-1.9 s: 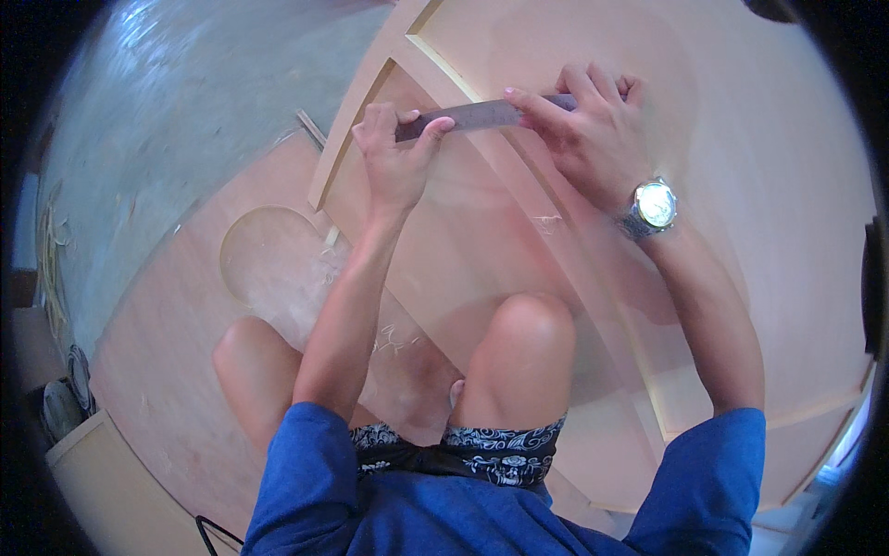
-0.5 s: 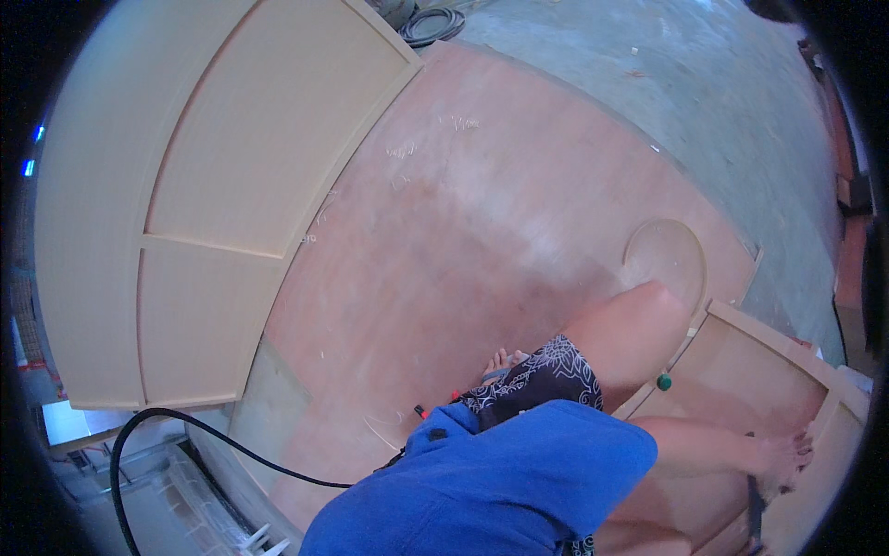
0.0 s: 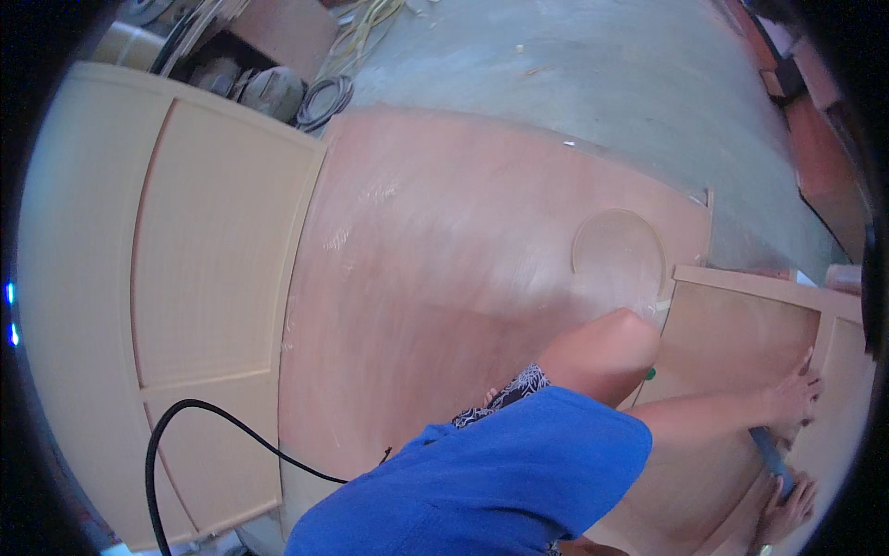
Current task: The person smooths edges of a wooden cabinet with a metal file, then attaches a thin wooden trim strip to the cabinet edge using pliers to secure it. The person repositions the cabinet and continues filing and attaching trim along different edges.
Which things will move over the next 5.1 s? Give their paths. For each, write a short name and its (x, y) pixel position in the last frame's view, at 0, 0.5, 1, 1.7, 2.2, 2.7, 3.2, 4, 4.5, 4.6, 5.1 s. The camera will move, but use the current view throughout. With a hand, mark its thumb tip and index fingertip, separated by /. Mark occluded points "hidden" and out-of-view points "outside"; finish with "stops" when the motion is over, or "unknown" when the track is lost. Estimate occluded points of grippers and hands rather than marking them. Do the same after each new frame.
flat steel ruler: (772, 461) (766, 462) (701, 535) (789, 431) (783, 440) (779, 450) (778, 450) (755, 471) (773, 457) (772, 460) (760, 480)
left hand: (799, 431)/(810, 413) (728, 460)/(733, 441) (530, 536)/(527, 528) (601, 536)/(599, 519) (765, 422)/(772, 399) (774, 418)/(772, 405) (773, 423)/(771, 410) (751, 441)/(746, 430) (768, 428)/(764, 415) (768, 427)/(764, 414) (757, 453)/(755, 439)

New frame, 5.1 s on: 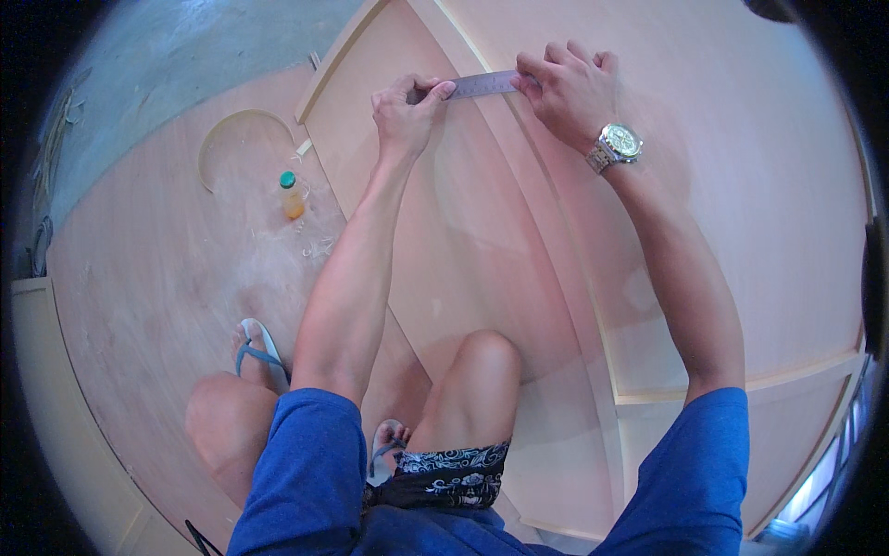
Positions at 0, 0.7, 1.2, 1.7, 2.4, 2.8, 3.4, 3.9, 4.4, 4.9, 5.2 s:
flat steel ruler: (485, 85) (491, 102) (502, 109) (511, 126) (534, 163) (555, 192) (614, 305) (564, 231) (487, 380) (486, 370) (470, 369)
left hand: (449, 84)/(436, 86) (456, 106)/(440, 106) (465, 114)/(449, 112) (474, 125)/(458, 124) (493, 164)/(477, 156) (509, 189)/(493, 180) (577, 302)/(547, 288) (516, 82)/(524, 62) outside outside outside
right hand: (519, 76)/(528, 71) (522, 94)/(532, 92) (534, 103)/(543, 101) (544, 120)/(554, 117) (569, 165)/(575, 151) (597, 198)/(599, 172) (654, 306)/(661, 289) (663, 276)/(687, 277) (549, 436)/(553, 448) (532, 429)/(535, 438) (517, 427)/(520, 436)

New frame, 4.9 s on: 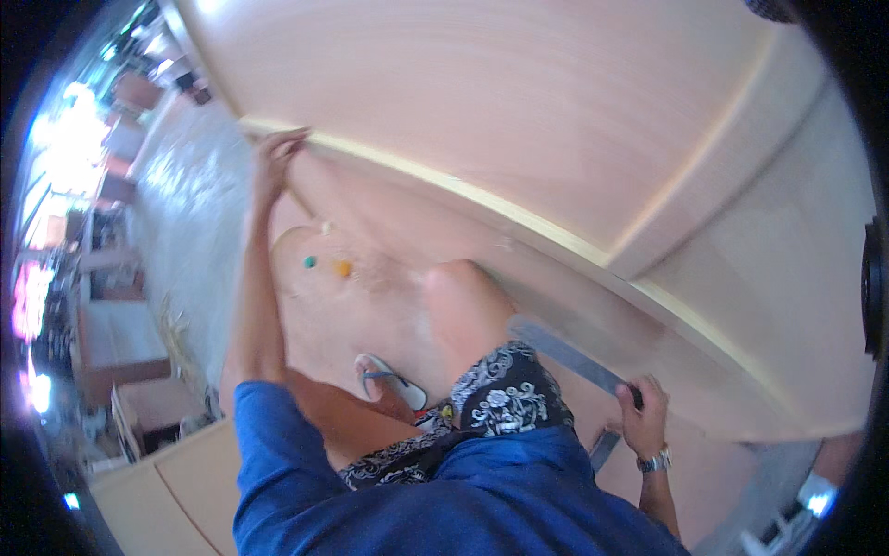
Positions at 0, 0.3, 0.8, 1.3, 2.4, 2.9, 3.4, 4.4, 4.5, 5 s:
flat steel ruler: (576, 361) (567, 365) (572, 364) (551, 249) (555, 206) (546, 195) (584, 225) (586, 223) (588, 225) (613, 245)
left hand: (302, 145)/(306, 133) (294, 142)/(298, 135) (469, 215)/(481, 195) (487, 238)/(472, 227) (526, 218)/(506, 226) (518, 200)/(469, 190) (554, 225)/(474, 184) (559, 226)/(465, 174) (562, 229)/(468, 176) (593, 254)/(487, 206)
right hand: (620, 391)/(628, 394) (611, 391)/(619, 395) (610, 391)/(619, 395) (628, 271)/(623, 242) (586, 204)/(575, 198) (589, 200)/(571, 191) (610, 233)/(602, 216) (613, 233)/(602, 213) (621, 236)/(608, 218) (635, 256)/(626, 235)

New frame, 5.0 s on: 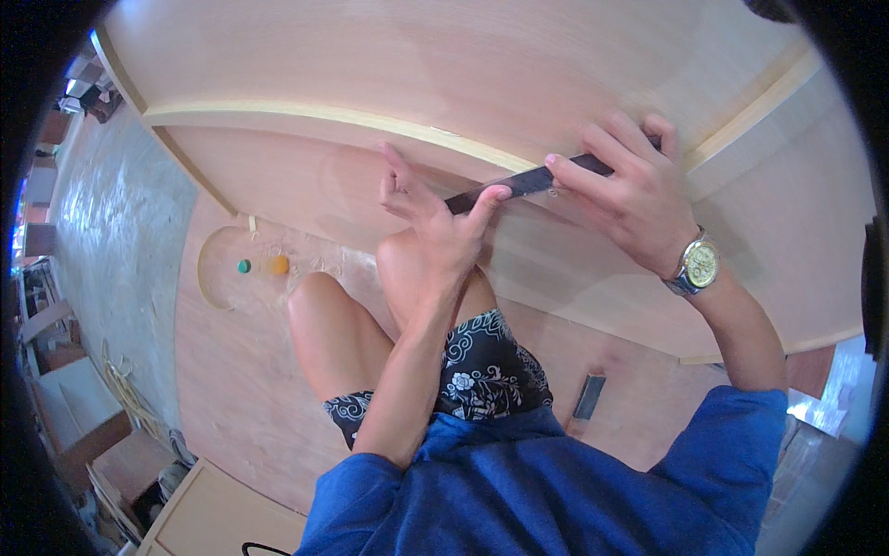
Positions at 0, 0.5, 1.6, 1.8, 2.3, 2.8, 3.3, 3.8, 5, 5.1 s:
flat steel ruler: (539, 178) (569, 217) (504, 191) (512, 195) (519, 201) (525, 215) (534, 228) (539, 236) (545, 226) (545, 230)
left hand: (515, 193)/(379, 157) (544, 225)/(490, 203) (494, 204)/(470, 206) (503, 205)/(472, 203) (513, 213)/(463, 197) (520, 225)/(468, 202) (532, 239)/(480, 211) (537, 250)/(491, 217) (537, 246)/(514, 227) (536, 250)/(515, 230)
right hand: (569, 187)/(554, 163) (595, 217)/(587, 206) (534, 181)/(526, 180) (543, 182)/(536, 179) (549, 190)/(538, 187) (576, 220)/(545, 201) (580, 228)/(557, 214) (578, 230)/(563, 223) (566, 224)/(552, 210) (569, 230)/(552, 214)

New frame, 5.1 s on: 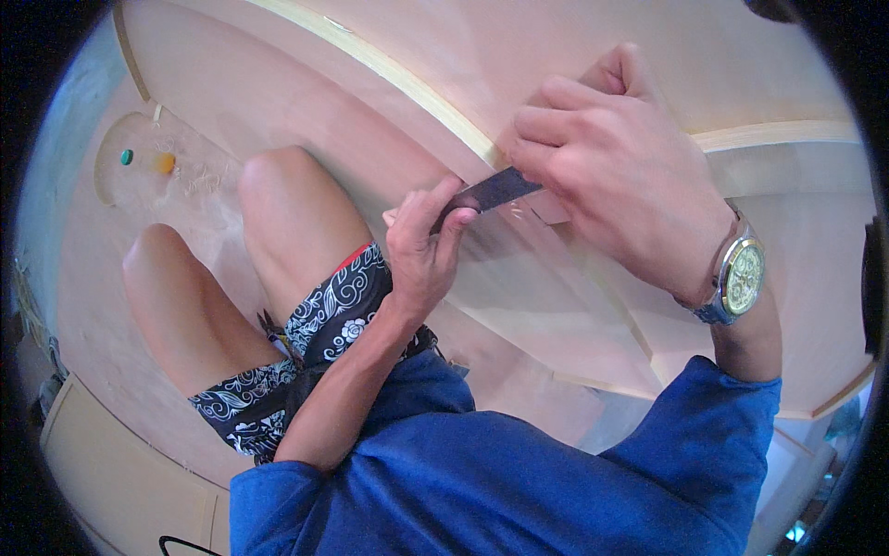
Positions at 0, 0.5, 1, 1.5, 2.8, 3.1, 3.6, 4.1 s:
flat steel ruler: (500, 188) (484, 180) (672, 139) (677, 287) (395, 414) (383, 435) (429, 375) hidden
left hand: (474, 211)/(455, 178) (446, 199)/(406, 158) (570, 223)/(567, 205) (567, 206)/(577, 185) (520, 56)/(515, 43) (530, 68)/(546, 69) (512, 40)/(517, 38) (518, 73)/(528, 73)
right hand: (542, 196)/(528, 165) (539, 190)/(540, 163) (721, 279)/(715, 267) (613, 342)/(595, 345) (361, 401)/(342, 407) (350, 415)/(332, 418) (395, 369)/(380, 379) (446, 324)/(437, 325)

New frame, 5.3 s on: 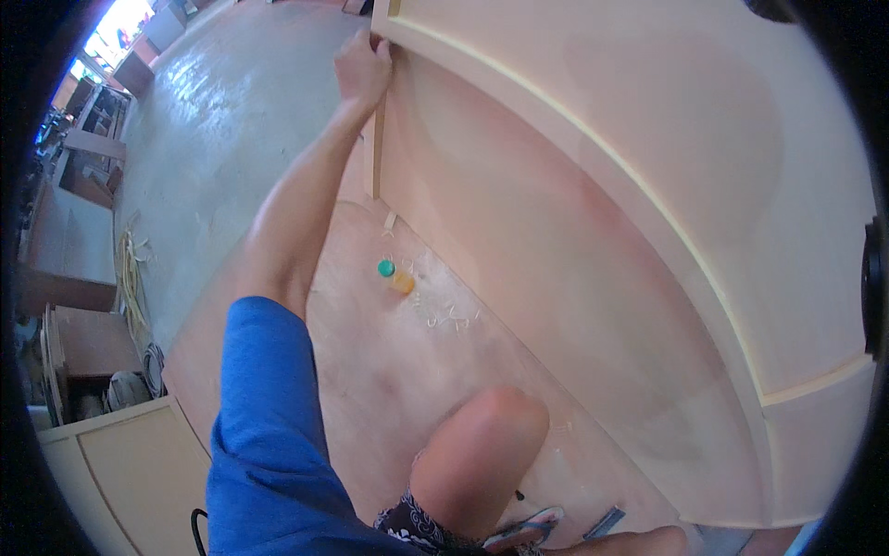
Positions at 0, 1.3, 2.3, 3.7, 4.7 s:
flat steel ruler: hidden (406, 43) (421, 27) (414, 60) (398, 103)
left hand: (383, 42)/(378, 39) (430, 92)/(434, 107) (455, 80)/(433, 63) (446, 113)/(432, 101) (422, 145)/(411, 139)
right hand: outside/(692, 548) (408, 15)/(391, 19) (419, 18)/(399, 23) (408, 57)/(389, 57) (393, 92)/(386, 83)

